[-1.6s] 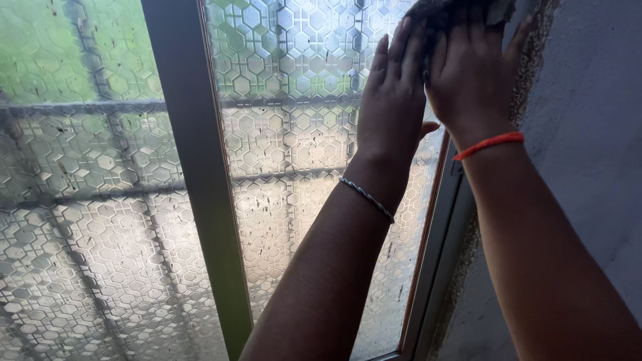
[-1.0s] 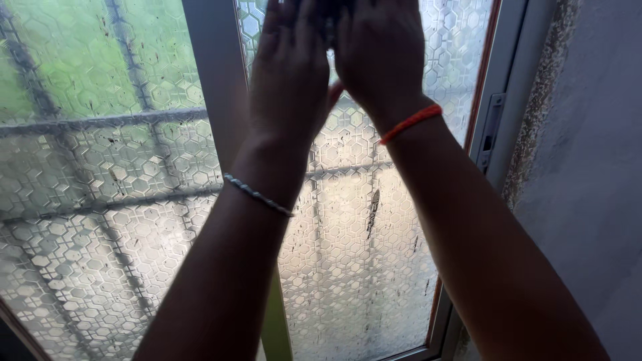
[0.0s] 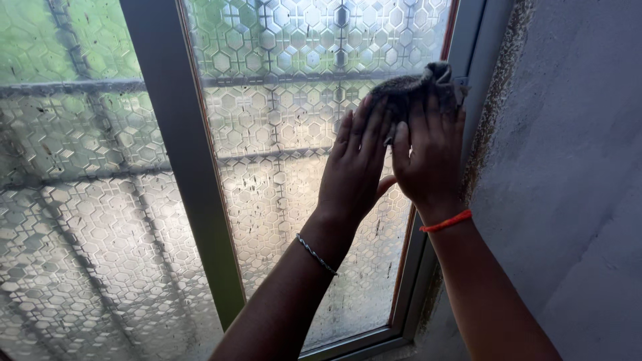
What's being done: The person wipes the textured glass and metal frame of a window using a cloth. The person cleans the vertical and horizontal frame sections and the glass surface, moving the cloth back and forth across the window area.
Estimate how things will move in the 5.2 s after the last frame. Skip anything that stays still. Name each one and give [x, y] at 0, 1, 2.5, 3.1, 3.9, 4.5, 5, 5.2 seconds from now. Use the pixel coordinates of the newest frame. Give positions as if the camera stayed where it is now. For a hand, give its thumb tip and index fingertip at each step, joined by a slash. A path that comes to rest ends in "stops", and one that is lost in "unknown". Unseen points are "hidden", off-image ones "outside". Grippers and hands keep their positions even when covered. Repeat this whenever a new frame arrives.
grey cleaning cloth: [413, 92] [361, 81] [254, 96] [237, 69] [228, 41] [325, 43] [358, 100] [300, 47]
left hand: [402, 175]/[386, 106] [339, 170]/[310, 98] [302, 178]/[258, 100] [299, 176]/[244, 100] [295, 175]/[246, 102] [356, 113]/[327, 39] [359, 157]/[344, 97] [305, 112]/[268, 53]
right hand: [402, 125]/[417, 88] [329, 131]/[349, 79] [250, 162]/[238, 108] [234, 122]/[220, 74] [208, 108]/[194, 42] [290, 100]/[302, 41] [311, 140]/[341, 92] [264, 103]/[279, 50]

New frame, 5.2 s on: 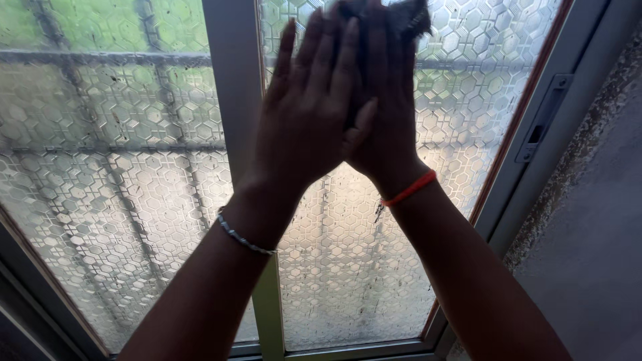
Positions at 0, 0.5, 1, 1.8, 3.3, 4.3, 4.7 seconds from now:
grey cleaning cloth: [381, 20] [310, 116] [308, 109] [558, 66] [570, 117] [547, 120] [540, 134]
left hand: [376, 96]/[344, 26] [324, 181]/[281, 124] [323, 184]/[282, 122] [538, 124]/[538, 59] [549, 206]/[524, 135] [554, 208]/[524, 140] [547, 224]/[514, 152]
right hand: [330, 84]/[357, 23] [285, 168]/[277, 119] [286, 164]/[278, 114] [477, 119]/[529, 63] [508, 142]/[548, 108] [513, 139]/[555, 112] [517, 154]/[545, 125]

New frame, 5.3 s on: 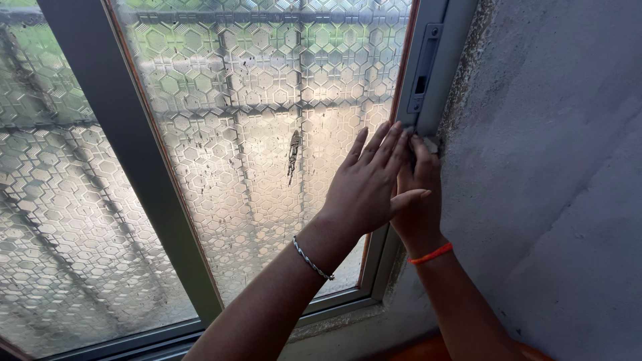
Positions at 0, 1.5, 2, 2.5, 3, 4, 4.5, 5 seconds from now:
grey cleaning cloth: [419, 142] [388, 238] [412, 138] [398, 163] [384, 179] [382, 216] [421, 92] [420, 99]
left hand: [426, 197]/[406, 133] [399, 290]/[384, 240] [425, 197]/[401, 144] [393, 223]/[384, 183] [370, 245]/[367, 202] [361, 267]/[368, 230] [400, 194]/[395, 148] [410, 174]/[393, 118]
right hand: [377, 168]/[403, 135] [359, 251]/[379, 232] [372, 166]/[405, 136] [379, 193]/[391, 163] [364, 209]/[381, 178] [371, 236]/[377, 209] [402, 115]/[427, 80] [409, 116]/[427, 96]

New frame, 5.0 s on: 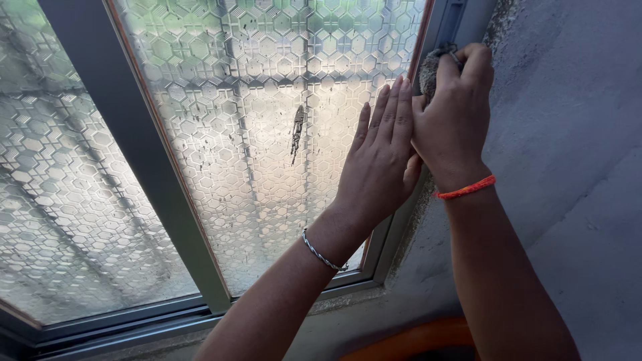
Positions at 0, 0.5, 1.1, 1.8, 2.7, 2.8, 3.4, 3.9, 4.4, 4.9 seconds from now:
grey cleaning cloth: [435, 68] [451, 64] [439, 121] [394, 221] [408, 182] [401, 190] [389, 239] [388, 251] [392, 261] [404, 259]
sliding textured glass window panel: [276, 84] [280, 93] [275, 99] [262, 127] [251, 127] [285, 176] stops
left hand: [419, 151]/[404, 87] [451, 144]/[446, 80] [421, 164]/[439, 135] [382, 244]/[391, 219] [402, 216]/[406, 190] [401, 224]/[404, 198] [401, 260]/[404, 237] [395, 273]/[395, 250] [393, 282]/[394, 255] [397, 286]/[396, 258]
right hand: [422, 87]/[444, 64] [434, 80]/[446, 50] [418, 153]/[443, 114] [394, 226]/[395, 212] [410, 203]/[412, 180] [403, 214]/[402, 192] [392, 256]/[385, 240] [393, 265]/[385, 250] [391, 267]/[386, 250] [413, 268]/[408, 259]

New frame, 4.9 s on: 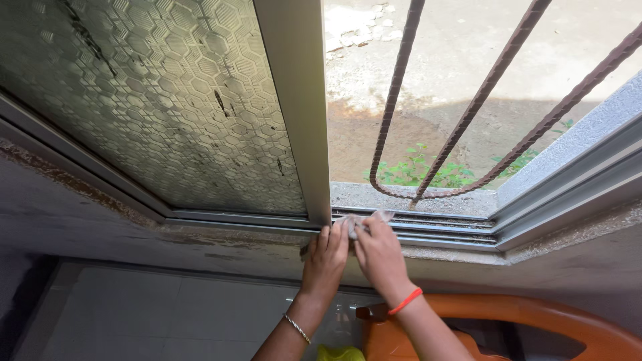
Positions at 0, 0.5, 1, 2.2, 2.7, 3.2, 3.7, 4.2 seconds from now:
grey cleaning cloth: [353, 225] [387, 232] [362, 224] [369, 220] [401, 224] [405, 224] [399, 222] [404, 216]
left hand: [335, 251]/[344, 221] [372, 253]/[374, 231] [346, 249]/[347, 230] [352, 241]/[352, 216] [391, 244]/[395, 220] [393, 250]/[404, 224] [389, 245]/[399, 221] [393, 246]/[407, 224]
right hand: [356, 240]/[355, 227] [388, 246]/[389, 233] [360, 240]/[361, 234] [368, 240]/[368, 220] [404, 239]/[421, 219] [419, 241]/[421, 224] [413, 245]/[414, 227] [411, 237]/[416, 220]

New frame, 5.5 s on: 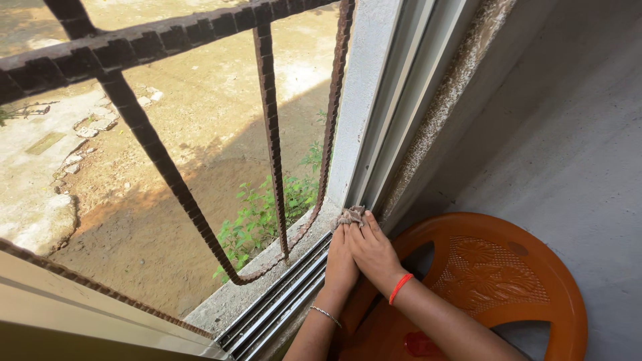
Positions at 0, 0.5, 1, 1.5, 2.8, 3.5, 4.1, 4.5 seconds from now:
grey cleaning cloth: [350, 218] [353, 200] [358, 199] [354, 207] [349, 223] [370, 189] [381, 176] [401, 124]
left hand: [358, 244]/[356, 222] [364, 232]/[352, 203] [363, 233]/[354, 205] [351, 236]/[346, 209] [353, 235]/[357, 217] [359, 209]/[367, 181] [369, 196]/[382, 162] [388, 160]/[406, 113]
right hand: [355, 239]/[351, 218] [356, 222]/[351, 197] [362, 223]/[359, 204] [356, 237]/[354, 214] [326, 249]/[352, 231] [335, 223]/[358, 195] [346, 217]/[372, 180] [358, 187]/[397, 136]

